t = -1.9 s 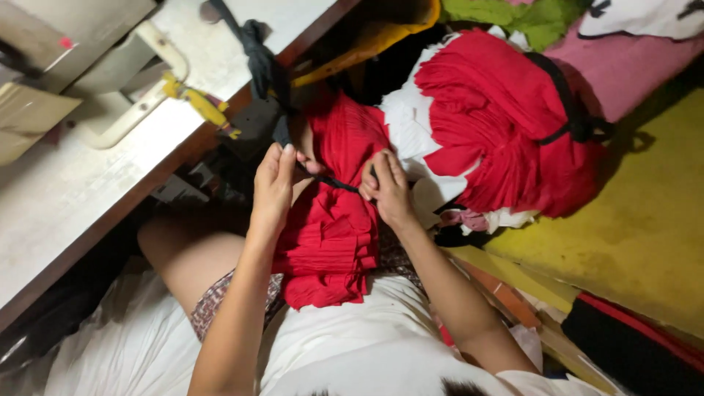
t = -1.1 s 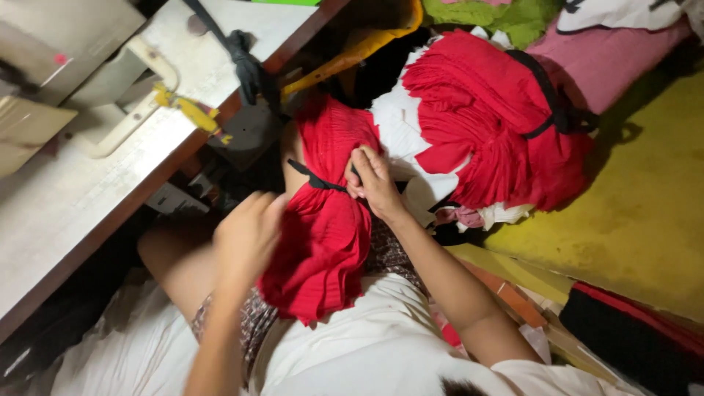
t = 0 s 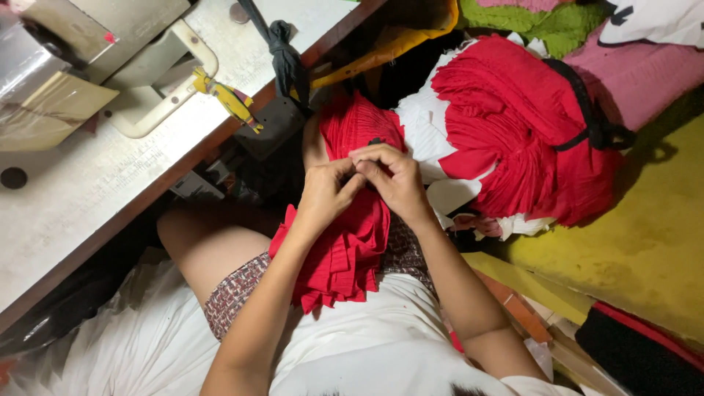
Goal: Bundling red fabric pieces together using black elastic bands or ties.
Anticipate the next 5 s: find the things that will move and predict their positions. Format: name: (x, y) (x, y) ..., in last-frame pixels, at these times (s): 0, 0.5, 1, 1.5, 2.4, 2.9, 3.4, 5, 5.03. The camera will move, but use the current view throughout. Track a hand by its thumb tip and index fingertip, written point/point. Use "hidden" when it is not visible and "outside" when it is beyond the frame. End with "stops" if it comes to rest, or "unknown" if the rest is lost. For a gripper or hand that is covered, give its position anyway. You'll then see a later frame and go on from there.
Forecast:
red fabric bundle: (347, 209) (346, 209) (350, 201) (351, 200) (347, 202) (339, 205) (201, 265) (3, 224) (3, 224)
red fabric bundle: (530, 101) (530, 101) (530, 101) (530, 101) (535, 107) (515, 148) (365, 190) (346, 207) (347, 205)
short black fabric tie: (372, 145) (347, 153) (357, 190) (356, 176) (355, 178) (341, 168) (172, 231) hidden hidden
long black fabric tie: (595, 129) (595, 129) (595, 129) (595, 129) (596, 118) (599, 129) (365, 211) (356, 224) (357, 225)
left hand: (361, 175)/(360, 175) (356, 165)/(350, 170) (337, 183)/(359, 176) (341, 186)/(356, 187) (341, 209)/(341, 201) (306, 246)/(312, 233) (168, 316)/(152, 292) (311, 250)/(323, 224) (322, 237)/(334, 212)
right hand: (356, 165)/(360, 159) (361, 175)/(365, 174) (359, 177)/(347, 157) (374, 154)/(367, 153) (564, 143)/(606, 109) (531, 156)/(575, 115) (353, 242)/(382, 184) (384, 214)/(365, 202) (381, 217)/(362, 204)

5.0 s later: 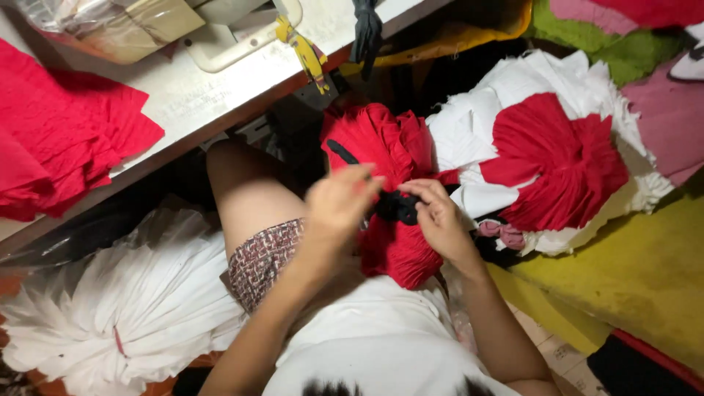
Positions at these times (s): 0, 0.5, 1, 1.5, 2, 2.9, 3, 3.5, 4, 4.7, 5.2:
red fabric bundle: (60, 137) (60, 137) (60, 137) (60, 137) (60, 137) (60, 137) (60, 137) (16, 118) (42, 275) (405, 231) (185, 276)
red fabric bundle: (385, 187) (396, 190) (393, 192) (391, 191) (391, 194) (394, 193) (393, 190) (387, 199) (387, 195) (394, 191) (399, 188)
short black fabric tie: hidden hidden hidden hidden hidden hidden hidden hidden hidden (406, 204) (149, 257)
long black fabric tie: (396, 206) (436, 184) (464, 207) (390, 187) (391, 195) (443, 221) (437, 220) (430, 217) (439, 217) (446, 210) (451, 204)
left hand: (362, 209)/(381, 187) (390, 201)/(393, 196) (388, 203)/(384, 200) (388, 186)/(373, 182) (390, 218)/(385, 215) (97, 232)/(85, 237) outside outside outside (395, 242)/(381, 227) (157, 307)/(149, 262)
right hand: (418, 205)/(403, 188) (520, 141)/(514, 126) unknown

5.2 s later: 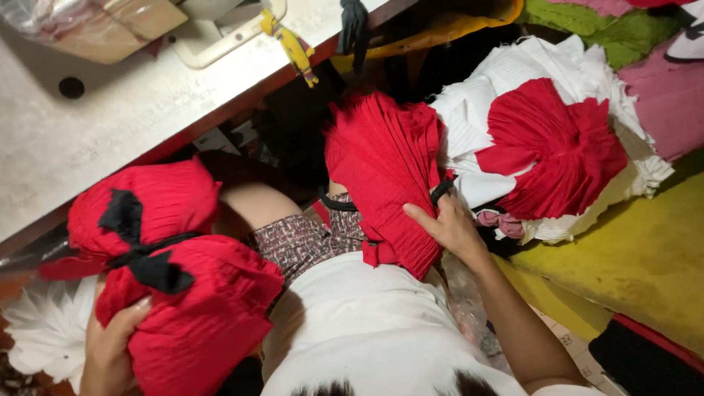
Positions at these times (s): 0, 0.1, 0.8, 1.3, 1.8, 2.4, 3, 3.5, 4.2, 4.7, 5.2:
red fabric bundle: (176, 270) (201, 265) (271, 217) stops
red fabric bundle: (391, 176) (388, 177) (383, 182) (379, 181) (378, 183) (370, 180) (364, 176) (365, 187) stops
short black fabric tie: (137, 251) (161, 245) (277, 212) stops
long black fabric tie: (442, 189) (440, 190) (435, 194) (432, 194) (434, 194) (346, 205) (368, 202) (356, 202) (342, 200) (346, 200) (364, 204)
left hand: (148, 300)/(139, 257) (184, 300)/(177, 271) (371, 219)/(361, 237) (344, 206)/(356, 208) (335, 187)/(347, 197) (348, 213)/(366, 212) (392, 231)/(382, 218) (354, 191)/(373, 191) (346, 190)/(354, 187) (344, 188)/(349, 186) (360, 202)/(362, 199)
right hand: (408, 209)/(438, 214) (408, 207)/(429, 200) (393, 218)/(417, 199) (394, 223)/(418, 204) (398, 222)/(420, 204) (393, 219)/(415, 204) (356, 237)/(366, 229) (388, 187)/(399, 187) (359, 195)/(371, 197) (365, 209)/(357, 189) (387, 206)/(381, 194)

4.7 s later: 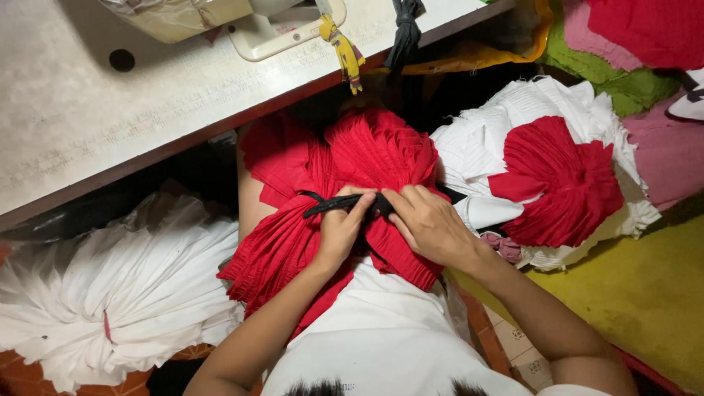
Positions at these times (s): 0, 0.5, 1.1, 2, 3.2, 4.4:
red fabric bundle: (286, 209) (286, 209) (286, 209) (286, 209) (439, 244) (428, 250)
red fabric bundle: (387, 187) (392, 190) (405, 181) (401, 184) (397, 69) (409, 145)
short black fabric tie: (313, 197) (313, 197) (313, 197) (313, 197) hidden (477, 216)
long black fabric tie: (372, 204) (392, 209) (421, 189) (430, 196) (571, 217) (526, 168)
left hand: (372, 192)/(375, 191) (389, 207)/(391, 205) (313, 200)/(325, 222) (376, 225)/(400, 196) (409, 215)/(410, 211) (454, 200)/(450, 202)
right hand: (391, 215)/(385, 195) (413, 215)/(408, 202) (570, 109)/(553, 131) (541, 178)/(533, 173) (501, 151)/(518, 82) (456, 213)/(456, 193)

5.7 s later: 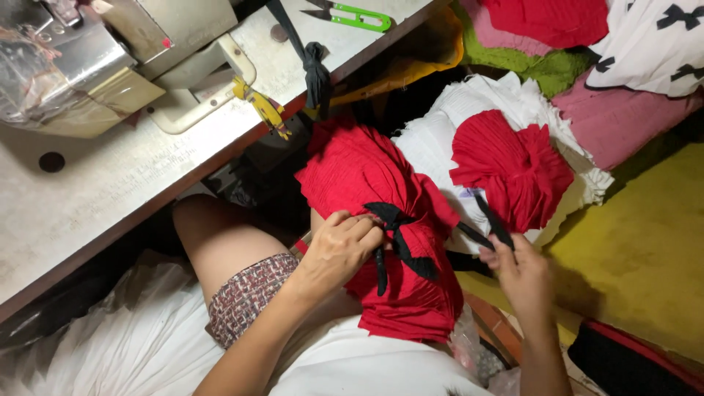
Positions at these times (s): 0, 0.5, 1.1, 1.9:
red fabric bundle: (396, 253) (393, 265) (397, 264) (409, 266)
red fabric bundle: (352, 176) (349, 175) (348, 190) (348, 193)
short black fabric tie: (398, 231) (418, 237) (429, 247) (425, 262)
long black fabric tie: (489, 222) (432, 198) (395, 184) (390, 186)
left hand: (382, 238)/(376, 238) (406, 233)/(404, 238) (414, 259)/(412, 257) (398, 276)/(402, 268)
right hand: (497, 241)/(490, 243) (431, 216)/(418, 229) (390, 147)/(392, 173) (364, 237)/(396, 215)

